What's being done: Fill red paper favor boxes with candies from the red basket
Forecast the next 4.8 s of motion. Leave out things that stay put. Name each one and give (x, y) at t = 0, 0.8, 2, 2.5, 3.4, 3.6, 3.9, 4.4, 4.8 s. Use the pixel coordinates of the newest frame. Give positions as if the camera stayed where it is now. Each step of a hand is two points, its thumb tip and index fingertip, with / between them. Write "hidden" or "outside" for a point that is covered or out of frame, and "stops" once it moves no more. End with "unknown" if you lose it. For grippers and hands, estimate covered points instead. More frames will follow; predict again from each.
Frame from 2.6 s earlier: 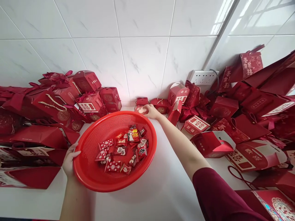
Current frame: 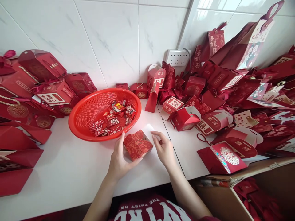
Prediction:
left hand: (139, 156)/(122, 132) (143, 167)/(126, 139) (137, 160)/(146, 156) (124, 157)/(135, 149) (118, 100)/(119, 101) (125, 110)/(122, 104) (121, 115)/(115, 103) (115, 124)/(111, 119) (118, 122)/(113, 120)
right hand: (154, 137)/(150, 134) (149, 139)/(151, 149) (140, 139)/(140, 144) (154, 136)/(150, 132) (150, 139)/(144, 141) (149, 139)/(144, 141) stops

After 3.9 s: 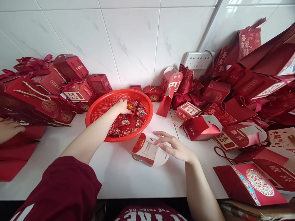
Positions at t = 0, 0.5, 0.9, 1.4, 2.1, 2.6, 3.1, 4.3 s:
red and orange wrapped candy: hidden hidden hidden (125, 112) (147, 147) (141, 157) stops
left hand: (133, 115)/(127, 103) (126, 123)/(123, 118) (129, 122)/(124, 119) (127, 119)/(131, 113) (144, 162)/(154, 139) (138, 148)/(154, 142) (127, 117)/(128, 115) (117, 134)/(122, 127)

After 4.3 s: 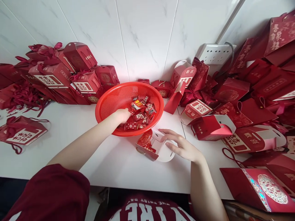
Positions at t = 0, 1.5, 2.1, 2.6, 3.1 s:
floral patterned red favor box: (153, 145) (154, 156) (160, 158) (165, 151) (164, 153)
dark red wrapped candy: (130, 118) (155, 155) (155, 155) (155, 155) hidden
left hand: (123, 127)/(128, 120) (144, 143)/(148, 138) (147, 145)/(150, 146) (154, 147)/(154, 131) (151, 146)/(157, 135)
right hand: (166, 143)/(160, 143) (163, 149)/(164, 145) (174, 154)/(179, 151) (179, 139)/(173, 129) (170, 157)/(165, 146)

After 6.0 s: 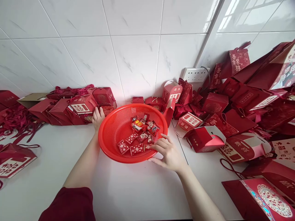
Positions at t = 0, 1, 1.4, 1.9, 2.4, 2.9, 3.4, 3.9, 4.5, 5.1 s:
red plastic basket: (133, 133) (131, 134) (130, 134) (131, 135) (133, 137) (134, 136) (136, 124) stops
dark red favor box with rope handle: (138, 100) (138, 100) (138, 100) (138, 100) (136, 101) (150, 73) (166, 148) (149, 171) (153, 169) (151, 171)
left hand: (111, 116)/(103, 108) (103, 125)/(110, 126) (104, 135)/(103, 128) (105, 139)/(100, 127) (104, 140)/(99, 128) (104, 139)/(101, 130) (109, 125)/(107, 123) (132, 172)/(142, 175) (154, 183)/(156, 169) (143, 179)/(143, 169)
right hand: (149, 158)/(150, 149) (159, 148)/(156, 143) (191, 119)/(190, 114) (153, 103)/(150, 102) (136, 105)/(137, 102) (159, 80)/(158, 70) (194, 146)/(201, 162) (173, 168)/(175, 179) (161, 185)/(161, 185) (149, 185)/(150, 178)

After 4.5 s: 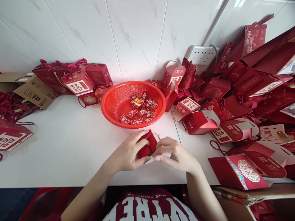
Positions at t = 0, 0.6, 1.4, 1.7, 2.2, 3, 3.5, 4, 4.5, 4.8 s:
dark red favor box with rope handle: (147, 145) (145, 147) (150, 146) (150, 144) (151, 145) (152, 143) (152, 143) (153, 142) (151, 147) (150, 146)
left hand: (147, 157)/(150, 146) (138, 153)/(138, 145) (134, 145)/(138, 142) (132, 141)/(134, 140) (134, 141)/(134, 140) (135, 140)/(134, 138) (135, 139)/(135, 138) (136, 138)/(137, 137) (144, 148)/(147, 132) (142, 145)/(143, 147)
right hand: (154, 157)/(154, 158) (143, 158)/(144, 153) (166, 140)/(159, 138) (167, 138)/(162, 132) (166, 139)/(162, 132) (168, 138)/(162, 130) (168, 137)/(162, 130) (169, 138)/(163, 130) (155, 162)/(152, 145) (153, 162)/(154, 135)

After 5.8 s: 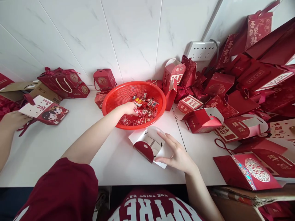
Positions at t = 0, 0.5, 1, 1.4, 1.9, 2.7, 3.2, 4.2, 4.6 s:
red candy packet with white dots: (138, 112) (155, 136) (152, 138) (150, 141) (147, 145) (147, 145) (147, 145) hidden hidden
small red and white wrapped candy: hidden hidden hidden hidden hidden (148, 113) (150, 117) (164, 146) (166, 145)
left hand: (138, 116)/(136, 112) (155, 139)/(161, 139) (150, 144)/(153, 128) (151, 144)/(154, 131) (148, 123)/(153, 118) (145, 116)/(151, 115) (147, 113)/(153, 113) (150, 134)/(153, 135) (148, 137)/(154, 135)
right hand: (156, 160)/(158, 131) (156, 160)/(158, 132) (156, 161)/(158, 132) (155, 161)/(158, 132) (155, 160)/(157, 131) (155, 160)/(157, 131) (155, 160)/(157, 132) (157, 155)/(156, 133) (156, 146)/(151, 139)

